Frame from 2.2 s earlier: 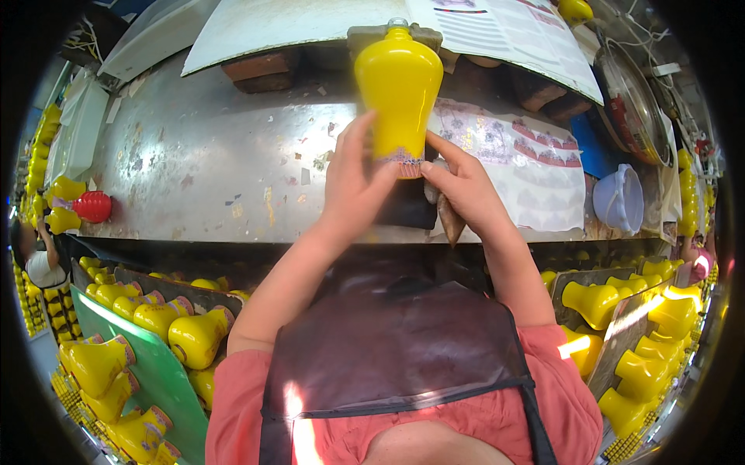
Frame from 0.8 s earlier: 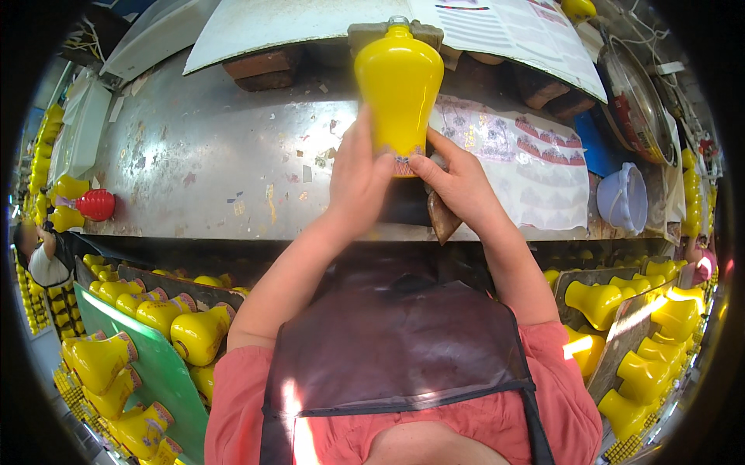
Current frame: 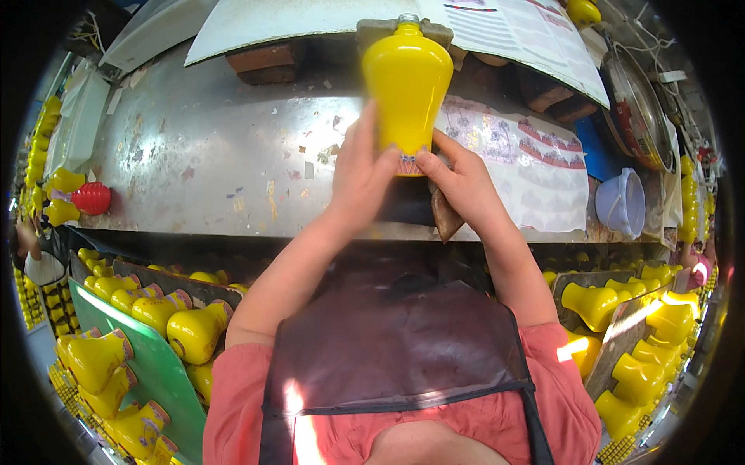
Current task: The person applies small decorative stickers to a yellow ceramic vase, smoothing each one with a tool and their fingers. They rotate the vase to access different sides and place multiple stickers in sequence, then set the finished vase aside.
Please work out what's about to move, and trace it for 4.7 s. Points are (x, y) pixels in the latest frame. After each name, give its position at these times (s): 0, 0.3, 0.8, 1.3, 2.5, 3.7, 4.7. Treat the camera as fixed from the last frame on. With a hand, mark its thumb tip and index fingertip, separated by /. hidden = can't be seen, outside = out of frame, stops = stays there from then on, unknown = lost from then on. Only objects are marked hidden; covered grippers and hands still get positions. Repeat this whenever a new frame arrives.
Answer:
flat brown scraper: (446, 213) (451, 211) (450, 212) (449, 211) (426, 146) (456, 142) (438, 174)
left hand: (393, 153)/(372, 104) (393, 154)/(371, 104) (400, 162)/(374, 101) (399, 160)/(372, 99) (410, 170)/(373, 105) (406, 164)/(384, 102) (406, 165)/(382, 99)
right hand: (419, 155)/(418, 128) (423, 153)/(420, 128) (423, 156)/(419, 129) (422, 156)/(420, 130) (448, 155)/(438, 128) (444, 148)/(451, 122) (440, 169)/(437, 146)

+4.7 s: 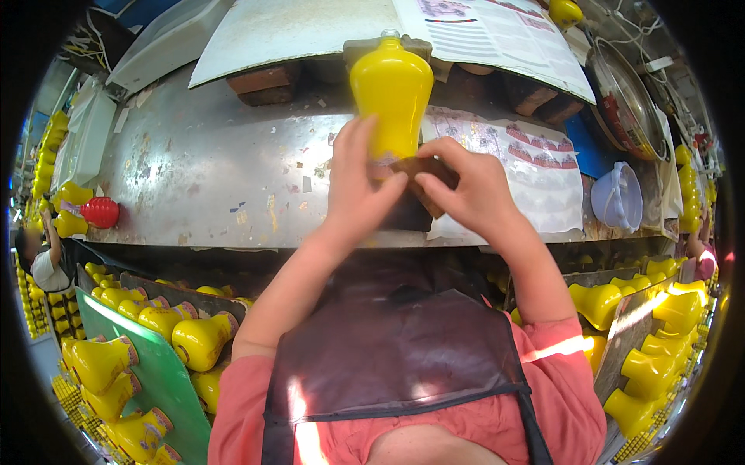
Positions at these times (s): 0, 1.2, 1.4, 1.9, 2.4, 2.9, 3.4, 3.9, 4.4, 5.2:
flat brown scraper: (426, 181) (423, 134) (418, 138) (427, 146) (436, 196) (427, 191) (421, 113) (436, 120) (389, 194) (419, 145)
left hand: (397, 175)/(370, 114) (402, 178)/(375, 112) (399, 181)/(375, 115) (398, 179)/(373, 113) (388, 172)/(382, 114) (400, 177)/(377, 106) (390, 187)/(356, 106) (391, 186)/(353, 108) (404, 185)/(381, 119) (411, 183)/(386, 112)
right hand: (428, 176)/(424, 155) (434, 151)/(425, 127) (437, 148)/(427, 123) (434, 154)/(430, 130) (441, 177)/(444, 162) (426, 180)/(427, 164) (418, 121)/(412, 92) (437, 128)/(439, 106) (417, 218)/(392, 205) (436, 154)/(434, 135)

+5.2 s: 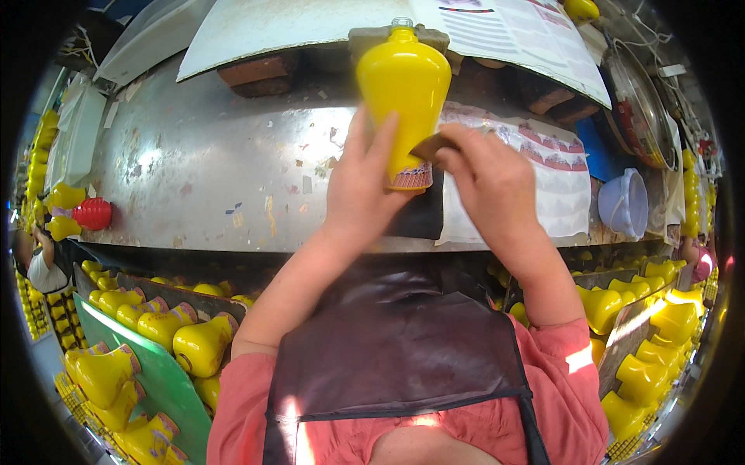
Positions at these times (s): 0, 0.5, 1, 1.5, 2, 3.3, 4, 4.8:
flat brown scraper: (432, 148) (425, 168) (422, 141) (413, 157) (420, 148) (428, 162) (453, 138) (457, 173)
left hand: (419, 185)/(396, 110) (412, 184)/(377, 101) (409, 193)/(365, 102) (401, 184)/(365, 96) (414, 187)/(383, 107) (367, 172)/(355, 106) (343, 156)/(372, 111) (414, 186)/(367, 111)
right hand: (449, 159)/(449, 138) (452, 168)/(447, 147) (446, 146)/(437, 119) (439, 144)/(430, 119) (442, 155)/(440, 138) (432, 149)/(424, 120) (457, 147)/(471, 129) (440, 191)/(457, 167)

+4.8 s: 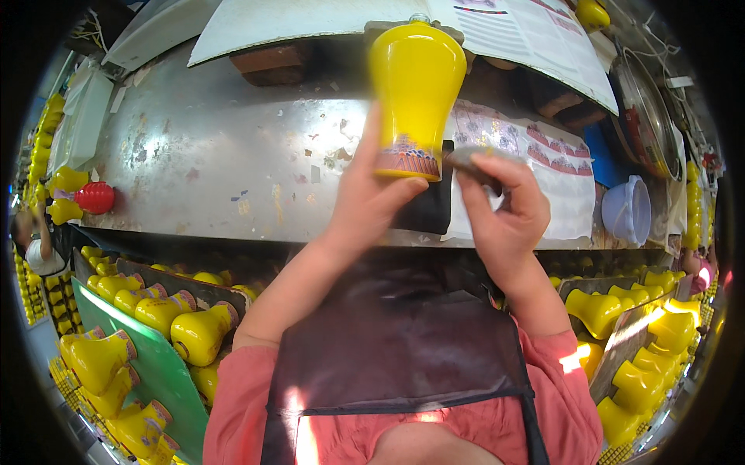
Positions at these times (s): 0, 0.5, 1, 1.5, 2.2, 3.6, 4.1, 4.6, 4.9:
yellow ceramic vase: (416, 98) (419, 98) (420, 99) (417, 99) (417, 95) (358, 115) (378, 125) (406, 106) (418, 101)
flat brown scraper: (468, 167) (455, 132) (415, 196) (451, 178) (457, 203) (431, 181) (410, 228) (441, 186) (438, 179)
left hand: (424, 179)/(380, 104) (427, 185)/(389, 107) (410, 172)/(398, 109) (423, 130)/(361, 69) (389, 79)/(412, 71) (288, 106)/(383, 76) (314, 113)/(402, 92) (425, 116)/(376, 64) (427, 112)/(391, 64)
right hand: (450, 185)/(469, 161) (456, 137)/(465, 112) (433, 208)/(414, 192) (451, 169)/(459, 146) (465, 178)/(469, 164) (432, 180)/(443, 139) (418, 213)/(420, 188) (464, 202)/(457, 189) (447, 180)/(443, 164)

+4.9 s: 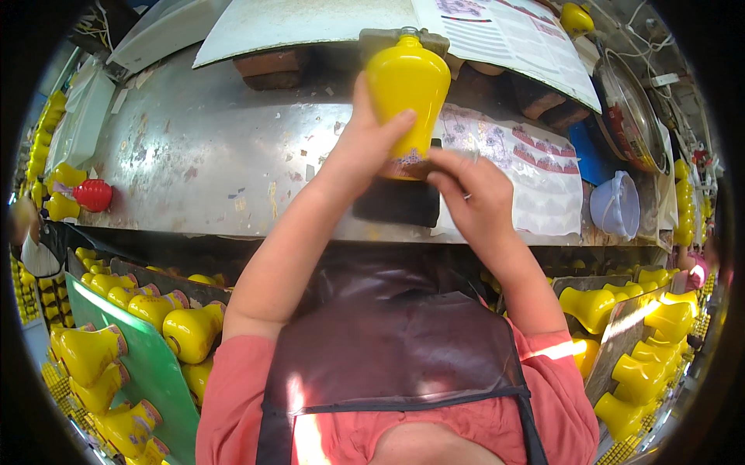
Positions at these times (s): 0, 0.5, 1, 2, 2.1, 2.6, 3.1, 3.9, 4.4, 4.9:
yellow ceramic vase: (407, 102) (405, 105) (401, 108) (403, 107) (403, 106) (400, 109) (396, 117) (394, 121) (403, 112) (408, 108)
flat brown scraper: (426, 171) (421, 164) (519, 174) (482, 299) (481, 297) (497, 260) (533, 110) (536, 131) (541, 116) (541, 103)
purple floral sticker: (494, 142) (494, 142) (494, 142) (490, 210) (490, 211) (487, 217) stops
long sticker with Chinese characters: hidden hidden (549, 28) (549, 28) (549, 28) (549, 28) (549, 28) (535, 51) (532, 61) (494, 46)
left hand: (415, 111)/(382, 69) (412, 103)/(365, 64) (395, 105)/(385, 83) (399, 104)/(385, 81) (399, 103)/(386, 81) (396, 115)/(373, 84) (388, 135)/(361, 89) (388, 145)/(362, 97) (396, 129)/(361, 77) (406, 121)/(383, 74)
right hand: (435, 173)/(430, 155) (426, 160)/(422, 142) (519, 145)/(512, 146) (486, 255)/(487, 218) (485, 254)/(488, 217) (495, 218)/(499, 197) (533, 67)/(540, 54) (529, 87)/(533, 70) (535, 86)/(534, 80) (515, 46)/(505, 49)

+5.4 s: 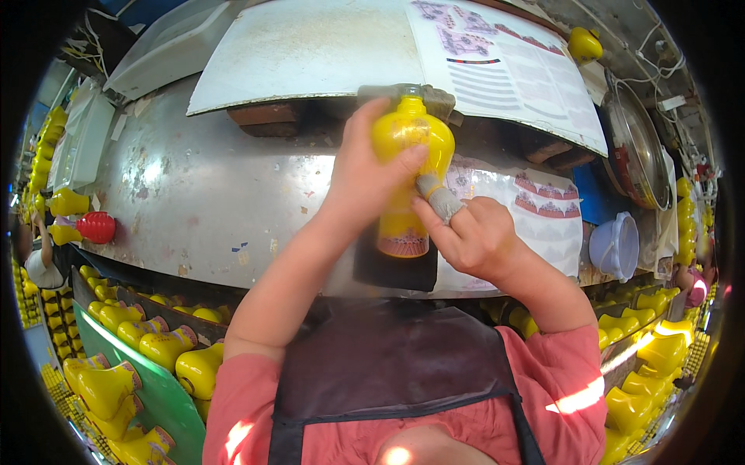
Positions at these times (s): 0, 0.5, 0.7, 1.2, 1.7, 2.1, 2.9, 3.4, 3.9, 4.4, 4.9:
flat brown scraper: (506, 193) (453, 223) (454, 214) (446, 247) (438, 250) (441, 252) (440, 251) (440, 252) (453, 216) (456, 217) (461, 217)
long sticker with Chinese characters: (411, 149) (415, 160) (415, 160) (416, 164) (415, 165) (413, 167) (413, 167) (412, 168) (404, 162) stops
left hand: (409, 146)/(379, 102) (415, 188)/(359, 130) (420, 200)/(359, 130) (385, 194)/(355, 137) (396, 195)/(357, 137) (399, 203)/(360, 138) (400, 198)/(361, 137) (397, 201)/(358, 138) (419, 192)/(373, 120) stops
right hand: (431, 226)/(420, 196) (428, 176)/(420, 133) (425, 164)/(414, 118) (427, 198)/(454, 130) (420, 201)/(453, 138) (421, 205)/(455, 137) (421, 204)/(452, 140) (424, 202)/(450, 143) (430, 169)/(415, 131) (423, 177)/(404, 141) (422, 175)/(406, 129)

